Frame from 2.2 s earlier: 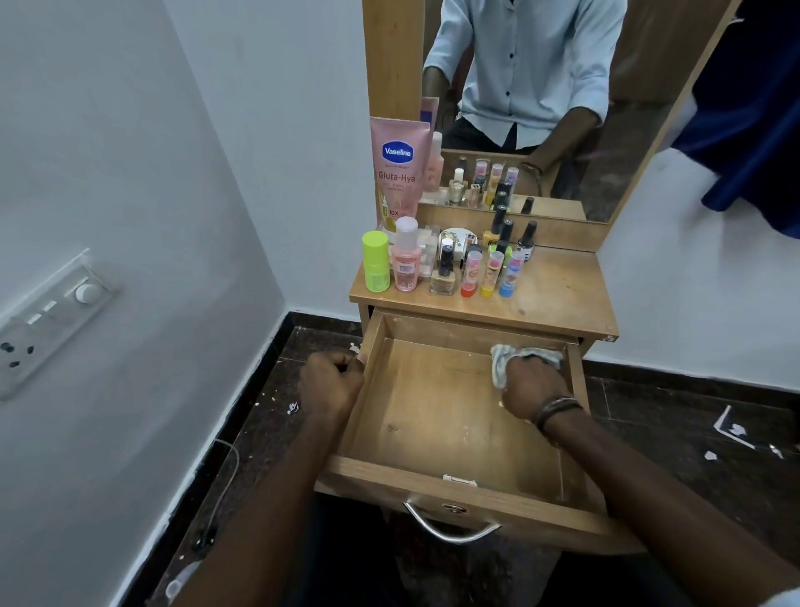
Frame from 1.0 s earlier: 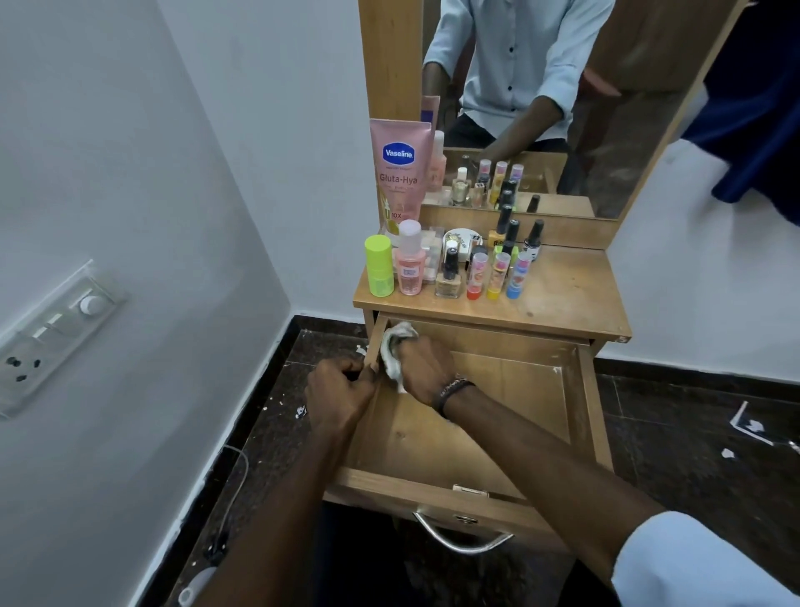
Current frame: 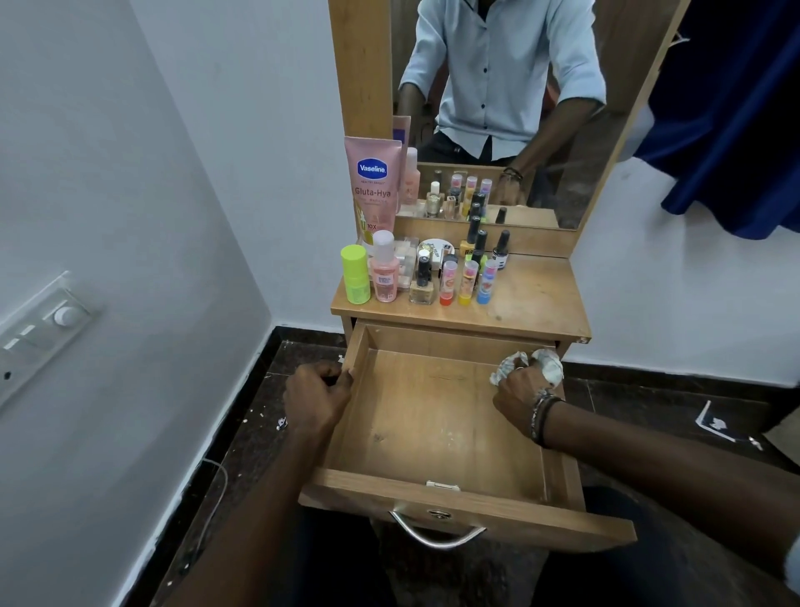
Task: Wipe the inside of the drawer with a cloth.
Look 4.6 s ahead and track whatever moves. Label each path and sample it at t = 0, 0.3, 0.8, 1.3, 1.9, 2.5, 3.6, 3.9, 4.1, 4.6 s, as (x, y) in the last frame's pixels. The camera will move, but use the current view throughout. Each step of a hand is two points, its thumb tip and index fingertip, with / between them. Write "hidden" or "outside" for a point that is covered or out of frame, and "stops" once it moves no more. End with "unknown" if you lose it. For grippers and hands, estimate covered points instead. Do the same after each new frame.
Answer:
striped white cloth: (531, 365) (554, 408) (532, 362) (518, 374) (552, 428) (511, 465) (507, 392) (510, 472) (509, 488) (452, 379)
right hand: (521, 389)/(512, 373) (518, 444)/(519, 430) (511, 390)/(508, 368) (507, 400)/(514, 372) (517, 467)/(514, 452) (502, 445)/(515, 433) (509, 406)/(516, 370) (523, 456)/(520, 441) (532, 481)/(529, 470) (459, 379)/(453, 383)

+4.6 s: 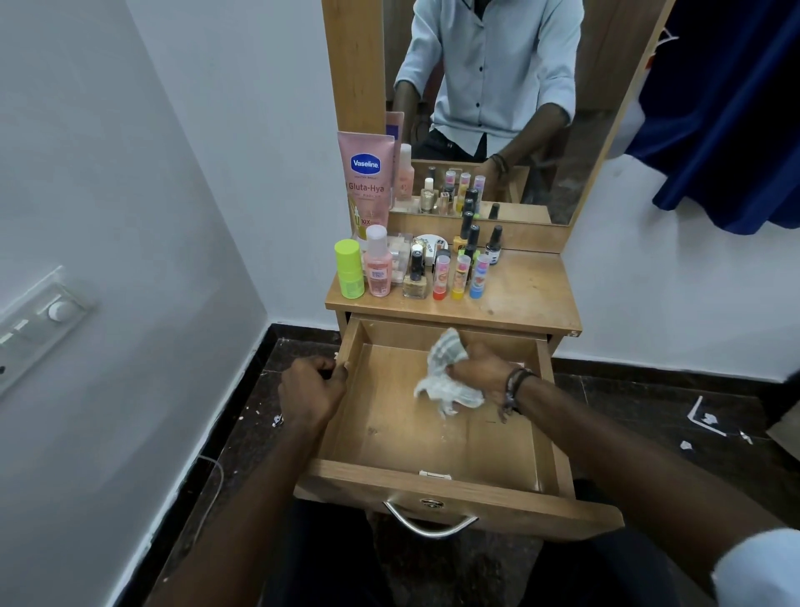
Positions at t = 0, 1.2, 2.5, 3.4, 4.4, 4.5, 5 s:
striped white cloth: (445, 373) (362, 336) (509, 471) (510, 471) (436, 427) (446, 436) (445, 374)
right hand: (452, 372)/(446, 376) (369, 344)/(367, 338) (530, 473)/(538, 470) (521, 475)/(526, 466) (470, 448)/(441, 415) (479, 463)/(450, 438) (454, 404)/(443, 395)

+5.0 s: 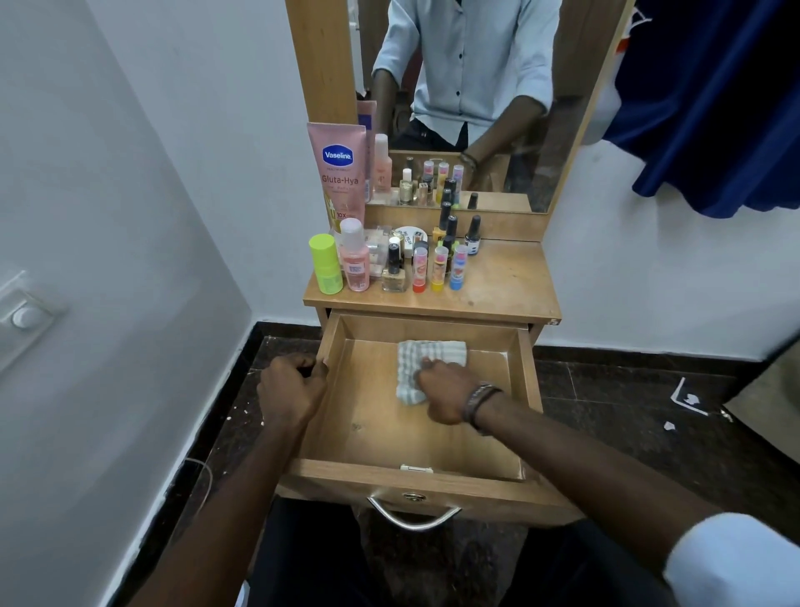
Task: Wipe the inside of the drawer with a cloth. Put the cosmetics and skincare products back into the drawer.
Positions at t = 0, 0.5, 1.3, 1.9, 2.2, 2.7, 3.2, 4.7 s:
striped white cloth: (428, 367) (342, 416) (426, 355) (361, 389) (338, 427) (427, 423) (534, 282) (522, 270)
right hand: (436, 396)/(426, 388) (358, 447)/(359, 444) (432, 380)/(426, 365) (356, 419)/(359, 403) (341, 439)/(360, 461) (434, 411)/(429, 419) (517, 269)/(509, 267) (507, 263)/(526, 257)

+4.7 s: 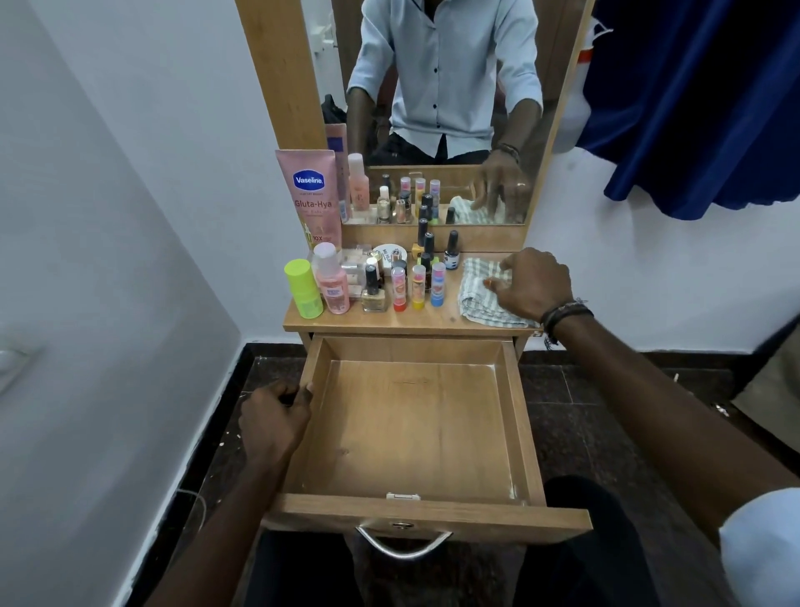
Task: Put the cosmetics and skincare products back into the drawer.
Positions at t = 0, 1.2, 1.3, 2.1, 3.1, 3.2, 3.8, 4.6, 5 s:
striped white cloth: (491, 293) (459, 285) stops
pink Vaseline tube: (312, 200) (312, 200) (311, 200) (307, 118) (339, 413) (337, 415) (343, 413) (335, 412) (332, 413)
left hand: (309, 382)/(307, 397) (306, 382)/(306, 396) (305, 383)/(305, 398) (304, 381)/(304, 394) (307, 380)/(305, 400) (307, 379)/(303, 400) (306, 380)/(302, 401) (306, 380)/(306, 401) (274, 359)/(283, 385)
right hand: (487, 278)/(505, 270) (322, 159)/(336, 136) (307, 157)/(321, 135) (330, 67)/(333, 60) (363, 364)/(364, 376) (354, 363)/(362, 373) (361, 361)/(372, 368) (334, 401)/(345, 394) (344, 382)/(353, 398)

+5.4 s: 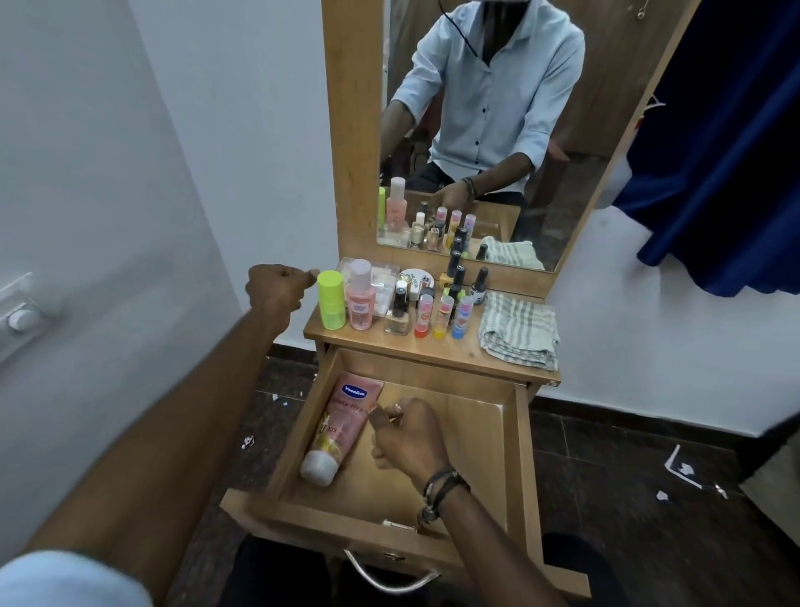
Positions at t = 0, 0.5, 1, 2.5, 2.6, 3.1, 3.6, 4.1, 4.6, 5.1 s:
clear plastic box of small items: (380, 285) (380, 285) (379, 286) (359, 276) (355, 277) (319, 279) (271, 193) (456, 288) (462, 446) (473, 425)
left hand: (318, 271)/(307, 281) (325, 294)/(318, 293) (332, 284)/(326, 288) (335, 289)/(313, 285) (333, 290)/(312, 285) (293, 277)/(283, 280) (256, 199)/(248, 212) (411, 283)/(403, 278) (429, 443)/(430, 430) (442, 440)/(442, 428)
right hand: (369, 404)/(379, 424) (373, 422)/(379, 442) (373, 425)/(379, 449) (371, 319)/(376, 319) (373, 328)/(375, 330) (381, 362)/(380, 366) (397, 342)/(394, 346) (532, 297)/(506, 307) (460, 465)/(469, 444) (467, 454)/(466, 414)

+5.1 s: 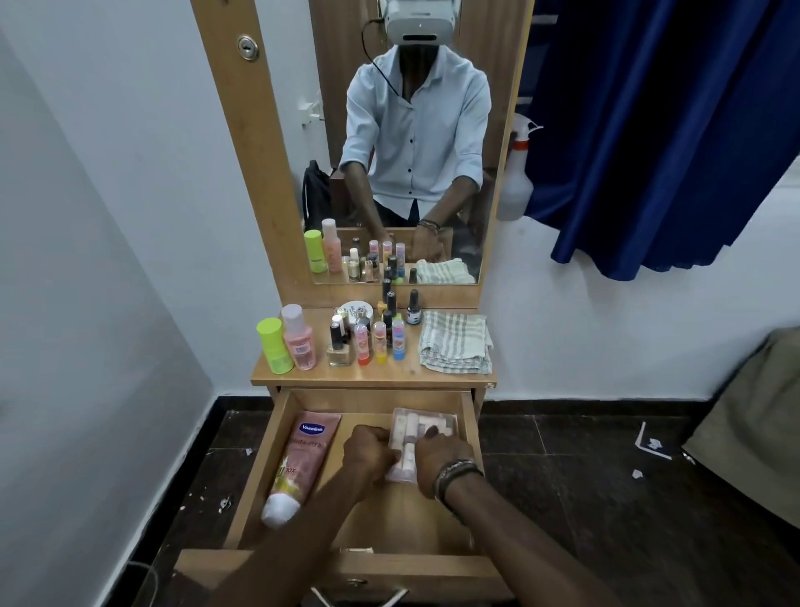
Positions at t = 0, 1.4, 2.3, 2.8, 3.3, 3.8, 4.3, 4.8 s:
lime green bottle: (275, 345) (275, 345) (275, 344) (280, 386) (328, 419) (345, 412) stops
small pink bottle with pale cap: (299, 338) (299, 338) (295, 340) (318, 456) (364, 423) (366, 408) (371, 412) (373, 424)
left hand: (400, 459)/(401, 448) (283, 382)/(285, 386) (286, 349)/(268, 329) (289, 398)/(274, 365) (335, 431)/(330, 398) (345, 424)/(341, 396) (350, 419)/(343, 398) (352, 416)/(339, 400)
right hand: (423, 467)/(420, 430) (383, 452)/(392, 435) (296, 340)/(288, 297) (306, 447)/(306, 418) (366, 414)/(364, 398) (362, 407)/(371, 386) (369, 416)/(378, 411) (373, 430)/(376, 417)

